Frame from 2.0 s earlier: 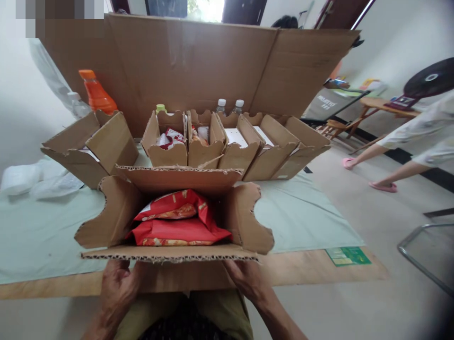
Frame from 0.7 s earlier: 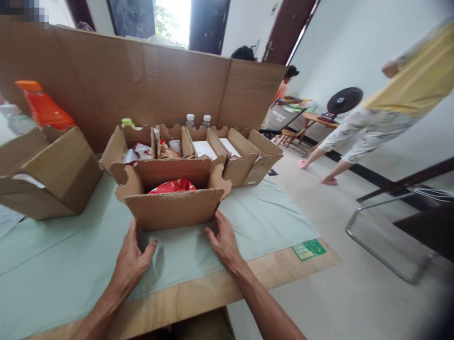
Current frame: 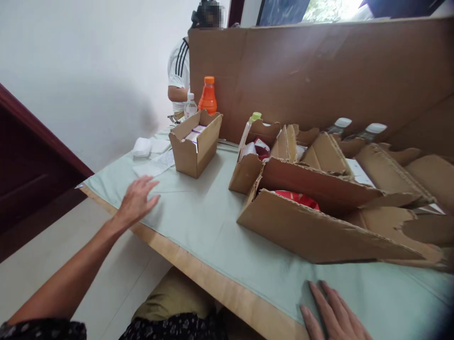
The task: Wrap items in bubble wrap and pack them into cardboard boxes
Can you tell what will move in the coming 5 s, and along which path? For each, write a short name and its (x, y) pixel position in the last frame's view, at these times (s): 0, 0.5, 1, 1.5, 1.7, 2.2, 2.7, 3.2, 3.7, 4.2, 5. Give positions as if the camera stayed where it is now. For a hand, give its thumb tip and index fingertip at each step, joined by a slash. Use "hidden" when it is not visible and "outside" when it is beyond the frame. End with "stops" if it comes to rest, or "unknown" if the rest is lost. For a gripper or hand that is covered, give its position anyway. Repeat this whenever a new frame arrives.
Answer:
bubble wrap sheet: (152, 167) (162, 204) (242, 267) (233, 270) (239, 296) (235, 294) (231, 269) (231, 268) (230, 263) (224, 262) (239, 292)
left hand: (157, 197)/(161, 186) (180, 217)/(181, 220) (231, 252)/(233, 242) (204, 231)/(204, 225) (226, 240)/(234, 232) (214, 289)/(238, 287) (216, 283)/(222, 266) (215, 292)/(225, 283) (220, 277)/(226, 262) (218, 259)/(221, 247) (243, 286)/(237, 247)

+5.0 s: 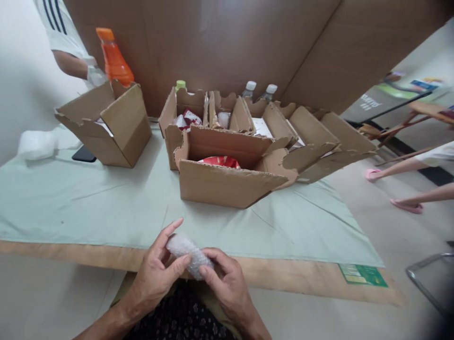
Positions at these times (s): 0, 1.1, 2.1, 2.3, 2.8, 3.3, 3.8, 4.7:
cardboard box with red snack bags: (228, 172) (228, 172) (217, 186) (220, 206) (156, 204) (156, 201) (154, 204) (141, 200)
bubble wrap sheet: (189, 255) (172, 202) stops
left hand: (185, 250)/(179, 219) (199, 180)/(205, 154) (175, 227)/(164, 196) (174, 235)/(167, 209) (125, 229)/(112, 208) (125, 228)/(110, 208) (124, 236)/(104, 219) (122, 222)/(87, 201)
right hand: (201, 266)/(198, 252) (257, 155)/(263, 154) (243, 228)/(249, 216) (241, 249)/(250, 232) (193, 246)/(199, 222) (195, 248)/(200, 234) (193, 243)/(198, 228) (189, 205)/(187, 200)

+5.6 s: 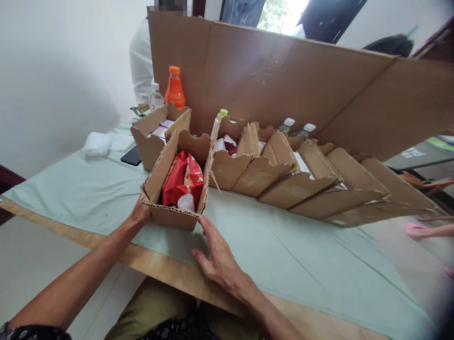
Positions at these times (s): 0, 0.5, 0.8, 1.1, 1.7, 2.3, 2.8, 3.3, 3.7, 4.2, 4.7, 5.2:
cardboard box with red snack bags: (181, 184) (181, 174) (188, 158) (193, 151) (196, 145) stops
cardboard box with white and purple packs: (160, 132) (160, 132) (160, 132) (160, 132) (160, 132) (155, 178) (169, 207) (200, 212) (249, 195) (252, 194) (257, 194) (257, 194)
right hand: (196, 250)/(200, 217) (193, 213)/(194, 198) (199, 214)/(196, 200) (199, 214)/(194, 205) (200, 213)/(194, 209) (200, 209)/(195, 207) (219, 220)/(213, 213) (245, 248)/(242, 220) (297, 225)/(270, 209) (275, 230)/(266, 221) (288, 228)/(278, 225) (280, 227)/(276, 227)

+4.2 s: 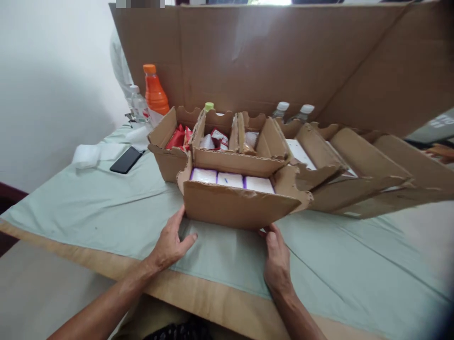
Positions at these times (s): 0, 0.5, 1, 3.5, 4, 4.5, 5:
long bubble wrap sheet: (138, 135) (138, 135) (140, 136) (287, 265) (288, 278) (279, 287) (250, 287)
left hand: (192, 233)/(186, 204) (164, 212)/(163, 193) (134, 144)/(133, 133) (119, 142)/(114, 139) (244, 282)/(259, 273) (236, 263)/(242, 248) (201, 265)/(208, 256)
right hand: (270, 230)/(262, 219) (286, 226)/(276, 223) (278, 225)/(276, 224) (325, 279)/(326, 277) (332, 301)/(328, 294) (338, 330)/(330, 320) (295, 302)/(294, 291)

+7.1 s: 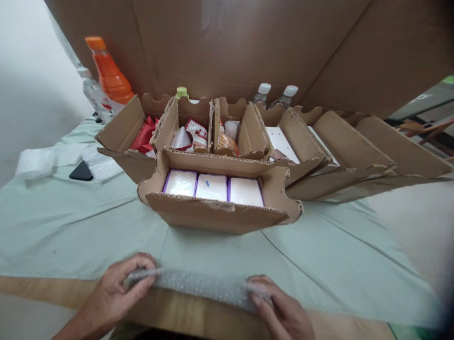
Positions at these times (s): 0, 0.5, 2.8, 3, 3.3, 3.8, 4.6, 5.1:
cardboard box with white and purple packs: (216, 194) (216, 194) (216, 194) (216, 194) (212, 199) (198, 265) (115, 217) (172, 213)
long bubble wrap sheet: (202, 285) (193, 271) (218, 187) (218, 193) (99, 215) stops
left hand: (149, 268)/(153, 273) (171, 286)/(183, 268) (196, 167)/(174, 179) unknown
right hand: (255, 290)/(247, 293) (209, 285)/(203, 262) (261, 181)/(254, 194) (277, 180)/(262, 186) (258, 221)/(262, 191) (255, 312)/(258, 269) (202, 215)/(194, 199) (203, 223)/(206, 211)

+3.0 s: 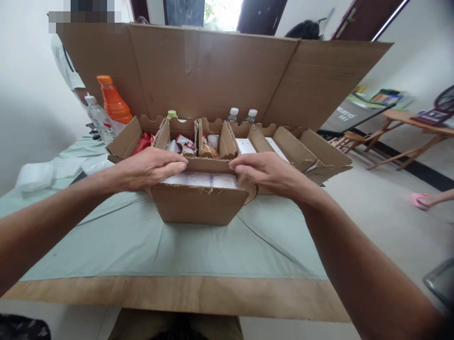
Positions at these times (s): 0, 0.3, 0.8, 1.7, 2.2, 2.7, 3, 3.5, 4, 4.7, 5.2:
cardboard box with white and purple packs: (201, 192) (199, 191) (191, 236) (121, 211) (166, 215) (167, 219) (168, 219) (161, 209) (156, 209) (149, 209) (39, 227)
long bubble wrap sheet: (202, 179) (113, 204) stops
bubble wrap sheet: (96, 164) (96, 164) (96, 164) (96, 164) (96, 164) (96, 166) (30, 179) outside stops
black smartphone: (80, 176) (80, 176) (80, 176) (80, 176) (80, 176) (80, 176) (80, 176) (92, 165) (93, 168) (60, 177) hidden
right hand: (240, 170)/(233, 177) (232, 201)/(236, 183) (232, 258)/(235, 236) (192, 203)/(186, 195) (194, 217)/(197, 210) (195, 213)/(199, 207) (196, 213)/(199, 209) (184, 214)/(187, 209) unknown

